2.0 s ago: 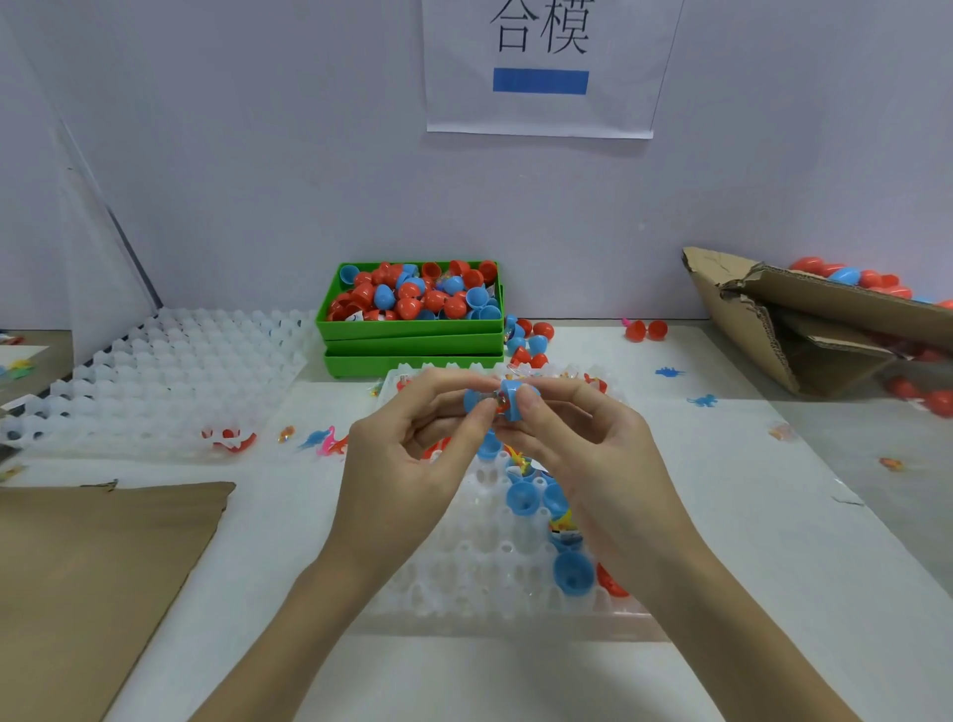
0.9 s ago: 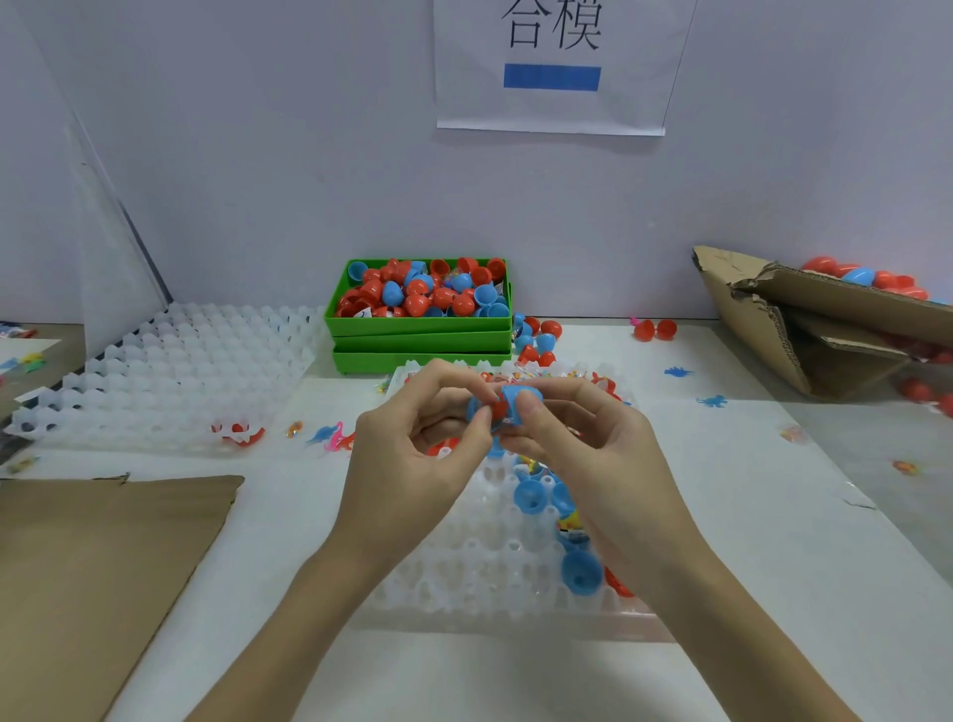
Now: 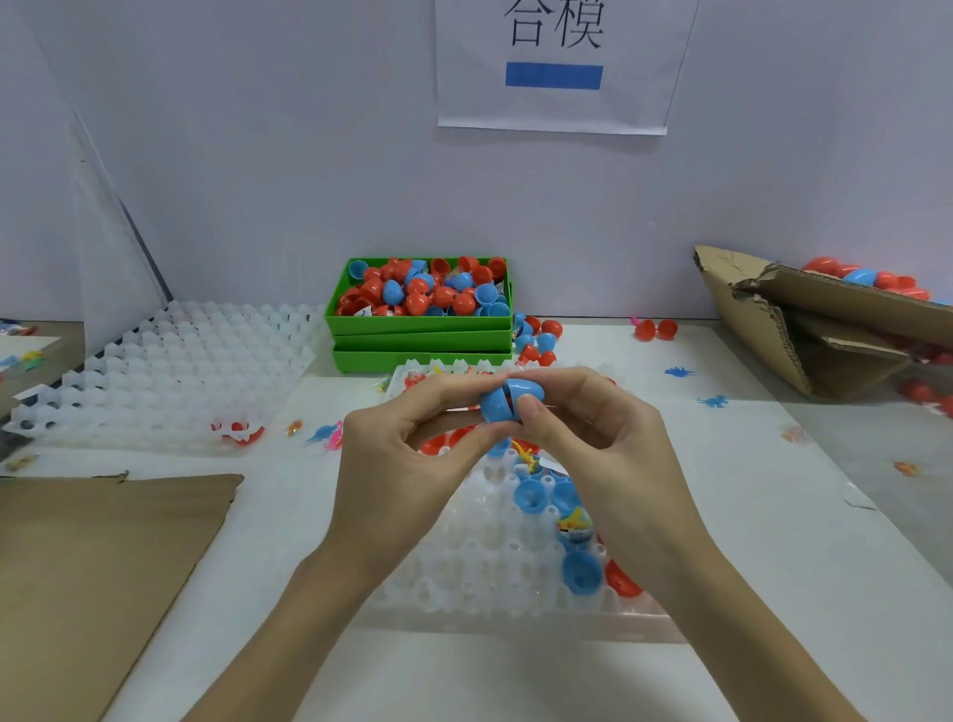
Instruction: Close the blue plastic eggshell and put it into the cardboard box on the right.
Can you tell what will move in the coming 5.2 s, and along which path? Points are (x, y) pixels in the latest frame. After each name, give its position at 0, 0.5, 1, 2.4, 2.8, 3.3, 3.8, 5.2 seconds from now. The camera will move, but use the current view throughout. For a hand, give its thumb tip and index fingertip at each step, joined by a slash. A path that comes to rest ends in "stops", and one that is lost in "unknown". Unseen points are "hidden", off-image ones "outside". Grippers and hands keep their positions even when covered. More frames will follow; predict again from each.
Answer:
blue plastic eggshell: (511, 399) (509, 400) (503, 418) (507, 405) (505, 399) (518, 391) (521, 398) hidden
left hand: (505, 428)/(500, 367) (512, 428)/(500, 370) (515, 441)/(498, 364) (515, 415)/(523, 373) (494, 387)/(524, 370) (497, 391)/(522, 350) (500, 401)/(527, 360) (426, 389)/(441, 395)
right hand: (523, 399)/(513, 374) (536, 401)/(519, 368) (530, 414)/(514, 378) (523, 407)/(500, 351) (551, 375)/(517, 341) (537, 392)/(523, 363) (509, 410)/(522, 380) (693, 283)/(666, 278)

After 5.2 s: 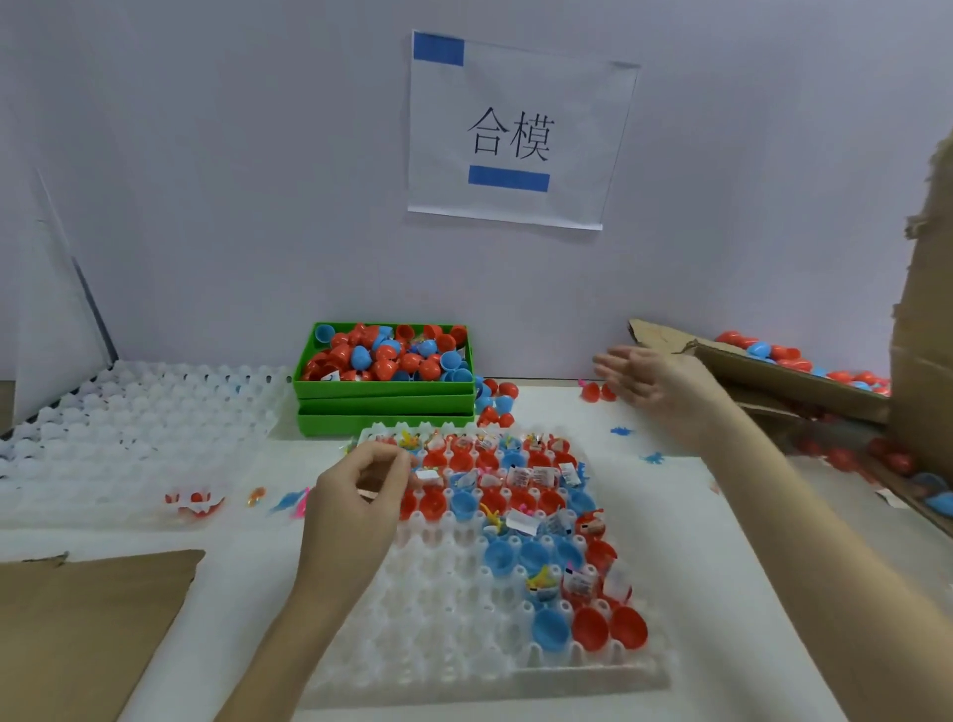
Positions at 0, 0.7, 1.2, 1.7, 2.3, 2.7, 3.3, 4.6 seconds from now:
blue plastic eggshell: (497, 546) (497, 546) (493, 481) (483, 467) (471, 481) stops
left hand: (402, 457)/(417, 464) (524, 571)/(503, 573) (491, 505)/(489, 494) (470, 487)/(464, 470) (472, 480)/(472, 456) (468, 478)/(467, 468) (457, 474)/(462, 462) (450, 465)/(451, 459)
right hand: (631, 360)/(608, 354) (558, 459)/(533, 464) (518, 460)/(496, 440) (506, 466)/(501, 443) (485, 496)/(470, 457) (476, 498)/(475, 454) (476, 493)/(475, 451) (480, 490)/(483, 454)

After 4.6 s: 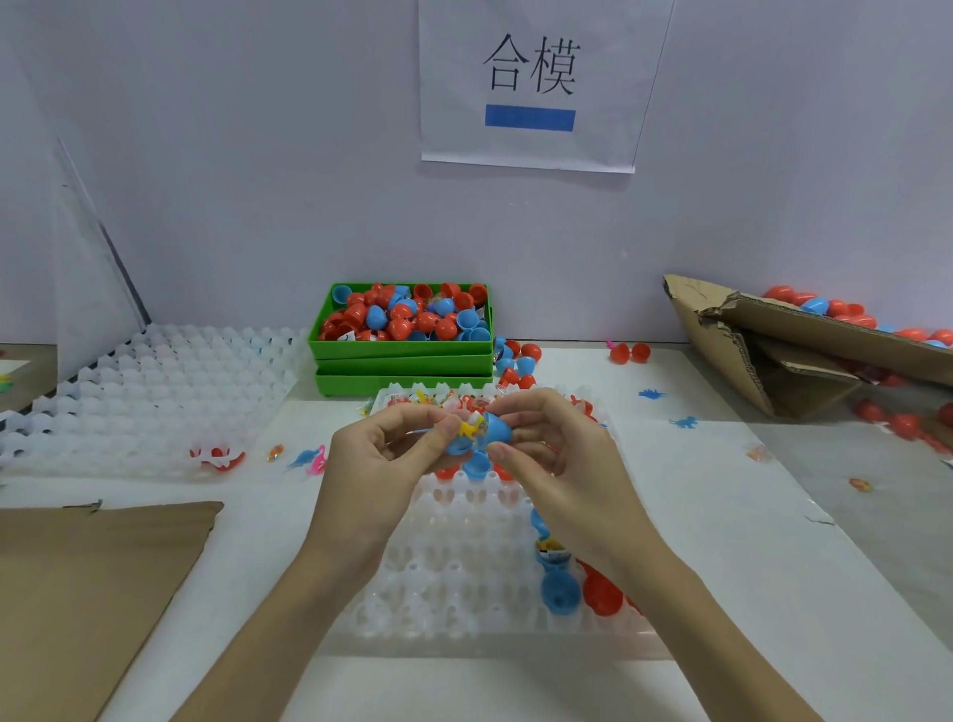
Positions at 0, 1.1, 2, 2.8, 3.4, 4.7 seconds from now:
left hand: (454, 420)/(458, 415) (478, 448)/(475, 395) (459, 445)/(471, 421) (474, 449)/(470, 390) (478, 451)/(466, 393) (484, 432)/(478, 393)
right hand: (488, 448)/(492, 410) (496, 444)/(490, 406) (478, 456)/(485, 409) (499, 446)/(494, 405) (489, 447)/(488, 394) (474, 452)/(495, 390)

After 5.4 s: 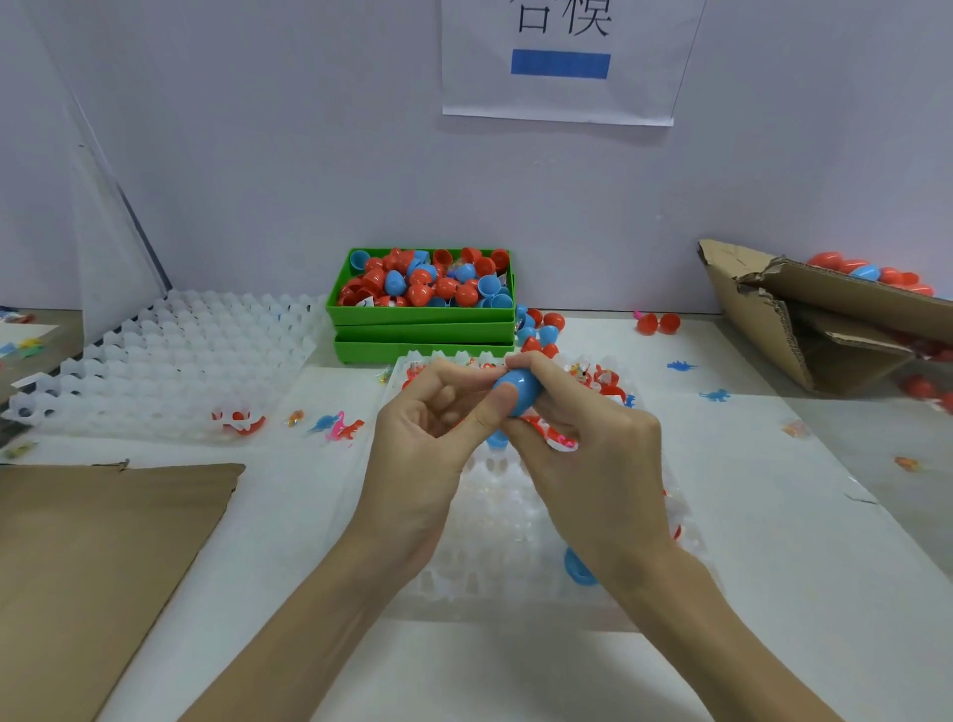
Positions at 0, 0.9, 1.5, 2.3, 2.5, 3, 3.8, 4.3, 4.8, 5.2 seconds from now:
blue plastic eggshell: (515, 392) (512, 395) (508, 393) (497, 400) (500, 397) (505, 398) (510, 396) (724, 234) hidden hidden
blue plastic eggshell: (578, 566) (578, 566) (578, 566) (578, 566) (578, 566) (578, 566) (578, 566) (578, 566) (578, 566) (613, 556)
left hand: (503, 383)/(504, 372) (486, 384)/(506, 366) (484, 375)/(525, 379) (470, 382)/(533, 400) (467, 374)/(526, 392) (485, 382)/(517, 388) (496, 380)/(527, 382) (426, 355)/(476, 386) (467, 378)/(496, 408) (602, 555)/(601, 538)
right hand: (494, 420)/(517, 359) (501, 419)/(509, 358) (491, 412)/(503, 362) (479, 423)/(501, 349) (487, 417)/(499, 359) (497, 411)/(499, 363) (504, 410)/(505, 366) (726, 236)/(699, 227) (671, 295)/(643, 282) (627, 373)/(594, 368)

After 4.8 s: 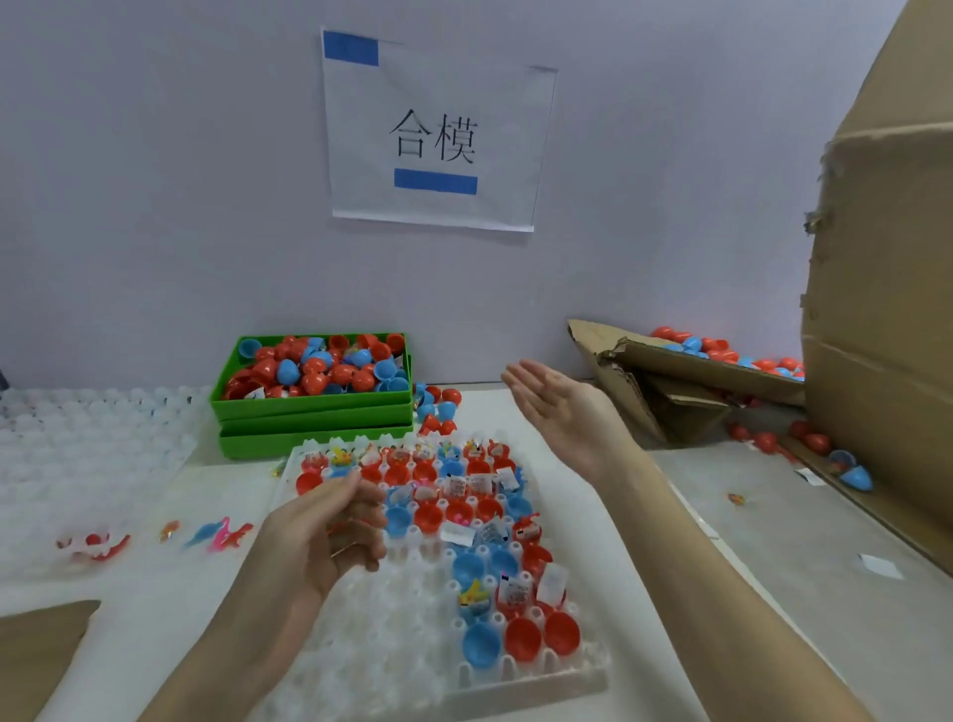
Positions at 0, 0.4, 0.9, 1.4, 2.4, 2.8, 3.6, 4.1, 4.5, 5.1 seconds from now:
blue plastic eggshell: (478, 630) (480, 636) (461, 567) (416, 504) (414, 502) (408, 492) (402, 479) (418, 485) (396, 490) (404, 507)
left hand: (358, 477)/(388, 503) (491, 641)/(490, 623) (463, 582)/(440, 580) (402, 514)/(381, 468) (402, 507)/(407, 475) (386, 492)/(402, 466) (390, 495)/(387, 454) (410, 502)/(400, 469) (418, 505)/(390, 478) (427, 524)/(407, 473)
right hand: (541, 378)/(518, 367) (508, 453)/(479, 452) (491, 465)/(459, 466) (437, 506)/(424, 478) (412, 513)/(412, 481) (409, 509)/(415, 469) (410, 514)/(402, 440) (403, 511)/(411, 452) (396, 523)/(390, 449) (397, 524)/(348, 484)

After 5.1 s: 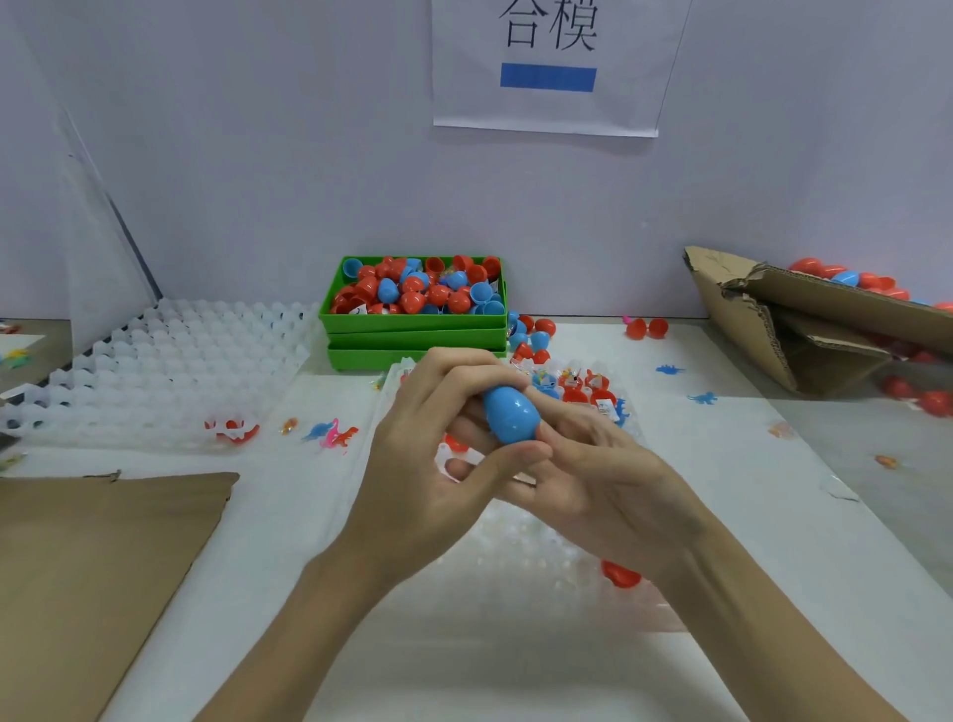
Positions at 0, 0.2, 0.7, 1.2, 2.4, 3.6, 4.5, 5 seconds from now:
blue plastic eggshell: (511, 414) (516, 411) (515, 414) (510, 412) (557, 367) hidden hidden hidden
blue plastic eggshell: (566, 489) (566, 489) (566, 489) (566, 489) (566, 489) (569, 481) (548, 445) (546, 435)
left hand: (538, 430)/(516, 380) (538, 429)/(523, 375) (530, 431)/(521, 378) (519, 431)/(524, 372) (445, 376)/(484, 401) (582, 510)/(566, 503) (536, 486)/(535, 471) (544, 469)/(543, 463)
right hand: (507, 427)/(456, 385) (511, 410)/(459, 383) (521, 409)/(462, 383) (515, 410)/(487, 401) (551, 369)/(552, 338) (610, 390)/(572, 388) (549, 418)/(557, 400) (557, 398)/(539, 391)

